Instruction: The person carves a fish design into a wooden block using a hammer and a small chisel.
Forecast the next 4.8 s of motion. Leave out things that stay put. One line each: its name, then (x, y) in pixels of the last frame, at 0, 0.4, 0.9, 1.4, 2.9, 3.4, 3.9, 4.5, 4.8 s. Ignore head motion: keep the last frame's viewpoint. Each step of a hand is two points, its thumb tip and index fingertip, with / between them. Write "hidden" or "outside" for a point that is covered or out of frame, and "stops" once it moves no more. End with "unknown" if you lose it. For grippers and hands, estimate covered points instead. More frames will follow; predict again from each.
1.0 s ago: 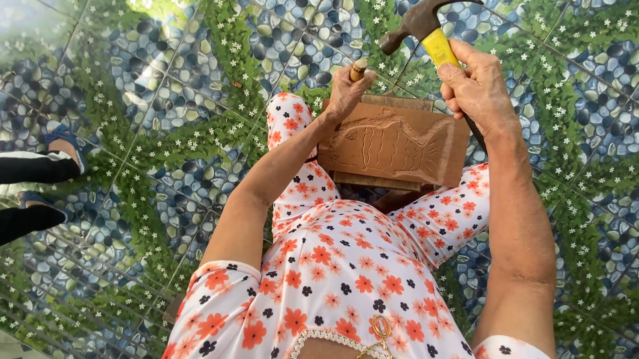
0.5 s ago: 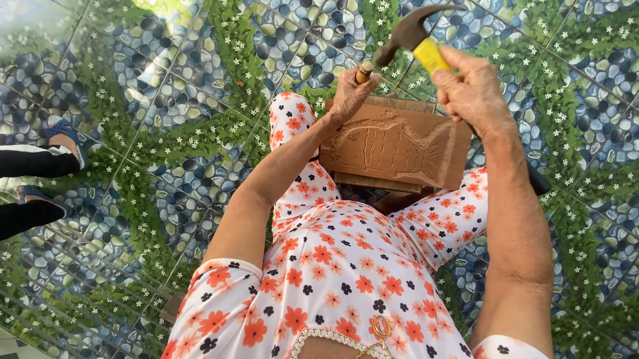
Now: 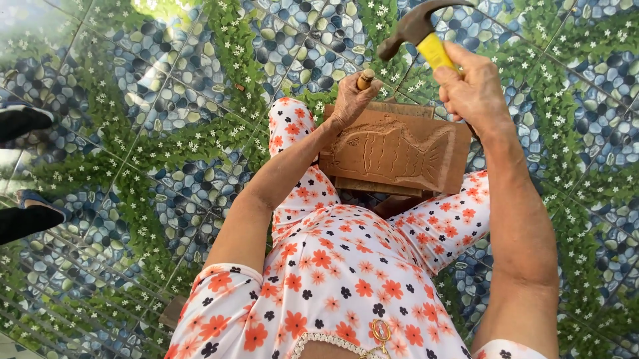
claw hammer with yellow and black handle: (436, 54) (420, 71) (425, 69) (432, 83) (471, 37) (451, 50) (485, 27) (459, 34) (418, 76)
right hand: (438, 73)/(446, 41) (422, 90)/(430, 60) (427, 90)/(432, 55) (427, 103)/(433, 70) (457, 49)/(468, 19) (443, 72)/(458, 35) (470, 38)/outside (452, 58)/(459, 16) (417, 100)/(427, 63)

